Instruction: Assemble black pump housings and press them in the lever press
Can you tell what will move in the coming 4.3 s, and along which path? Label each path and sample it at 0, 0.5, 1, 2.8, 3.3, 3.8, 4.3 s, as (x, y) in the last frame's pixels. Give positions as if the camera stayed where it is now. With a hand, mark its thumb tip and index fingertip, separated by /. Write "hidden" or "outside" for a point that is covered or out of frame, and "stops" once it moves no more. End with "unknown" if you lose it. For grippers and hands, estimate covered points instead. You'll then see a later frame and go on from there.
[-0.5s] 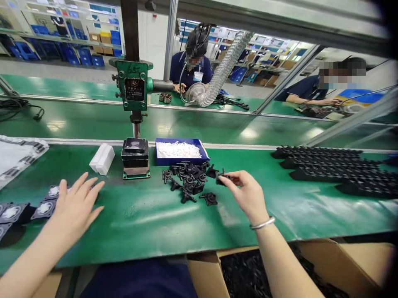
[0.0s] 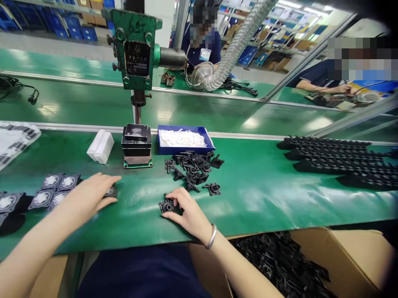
black pump housing with white impeller: (110, 191) (145, 210) (139, 211) (129, 128) (130, 129) (132, 146) (144, 173)
black pump cover with nozzles: (168, 206) (163, 202) (143, 208) (129, 118) (131, 119) (135, 139) (149, 174)
left hand: (118, 197)/(120, 180) (148, 217)/(144, 192) (148, 217)/(145, 194) (140, 128)/(135, 117) (139, 127)/(133, 117) (144, 151)/(139, 136) (153, 177)/(141, 159)
right hand: (164, 215)/(166, 199) (162, 208)/(164, 203) (141, 213)/(142, 206) unknown

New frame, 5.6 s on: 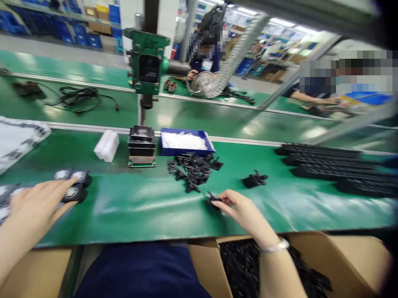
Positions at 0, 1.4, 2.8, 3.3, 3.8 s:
press lever with red knob: hidden hidden outside (275, 6) outside
black pump housing with white impeller: (73, 193) (138, 212) (137, 124) (137, 125) (138, 128)
black pump cover with nozzles: (215, 201) (143, 209) (143, 119) stops
left hand: (71, 193)/(79, 176) (149, 220)/(147, 197) (151, 125)/(145, 116) (150, 127)/(145, 118) (149, 129)/(143, 119)
right hand: (213, 201)/(219, 203) (142, 218)/(145, 210) unknown

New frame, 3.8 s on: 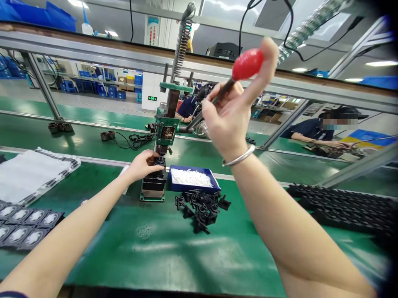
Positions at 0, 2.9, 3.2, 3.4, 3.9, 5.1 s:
press lever with red knob: (223, 91) hidden hidden (195, 104) stops
black pump housing with white impeller: hidden hidden hidden hidden (103, 209) (155, 239)
black pump cover with nozzles: hidden hidden hidden hidden (212, 206) (171, 235)
right hand: (196, 105)/(259, 42) (346, 230)/(355, 232) (270, 222)/(270, 222) (236, 214)/(234, 208) (208, 200)/(211, 204) (170, 238)/(170, 232)

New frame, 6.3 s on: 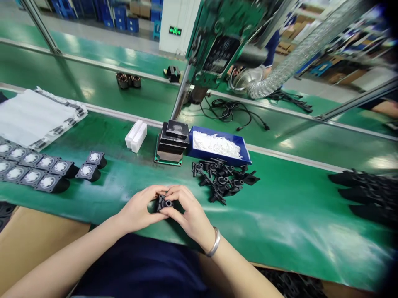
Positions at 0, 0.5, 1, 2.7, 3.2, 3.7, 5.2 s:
black pump housing with white impeller: (160, 204) (175, 127) (178, 123) (281, 200) (287, 202) stops
black pump cover with nozzles: (167, 202) (180, 117) (181, 114) (296, 199) (302, 201) stops
black pump housing with white impeller: (88, 171) hidden hidden (85, 173) (131, 196) (167, 200) (161, 201)
black pump cover with nozzles: hidden hidden hidden hidden (217, 195) (186, 204) (169, 199)
left hand: (166, 214)/(168, 193) (186, 128)/(179, 115) (188, 124)/(182, 113) (96, 173)/(70, 150) (136, 198)/(135, 177) (169, 209)/(173, 188) (170, 210)/(171, 187)

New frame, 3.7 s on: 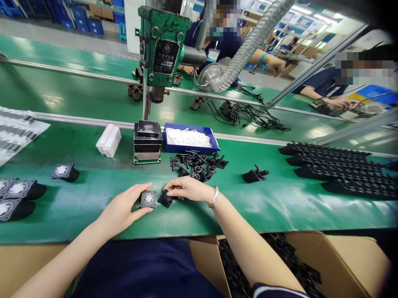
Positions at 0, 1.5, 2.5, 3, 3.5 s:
press lever with red knob: (205, 21) hidden outside outside outside
black pump housing with white impeller: (148, 199) (140, 198) (141, 123) (142, 121) (147, 121)
black pump cover with nozzles: (166, 198) (149, 196) (145, 115) (146, 114) (151, 114)
left hand: (150, 206)/(152, 185) (151, 207)/(150, 185) (151, 123)/(146, 112) (155, 122)/(150, 111) (156, 124)/(150, 112)
right hand: (167, 195)/(166, 193) (147, 202)/(148, 195) unknown

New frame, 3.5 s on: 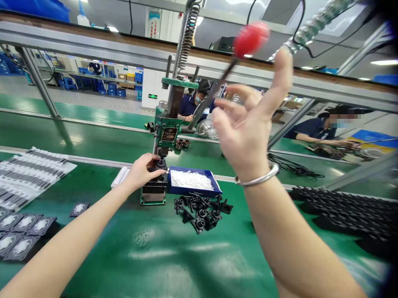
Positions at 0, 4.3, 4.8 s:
press lever with red knob: (221, 81) hidden (196, 113)
right hand: (209, 118)/(271, 61) (318, 233)/(330, 236) (252, 233)/(252, 232)

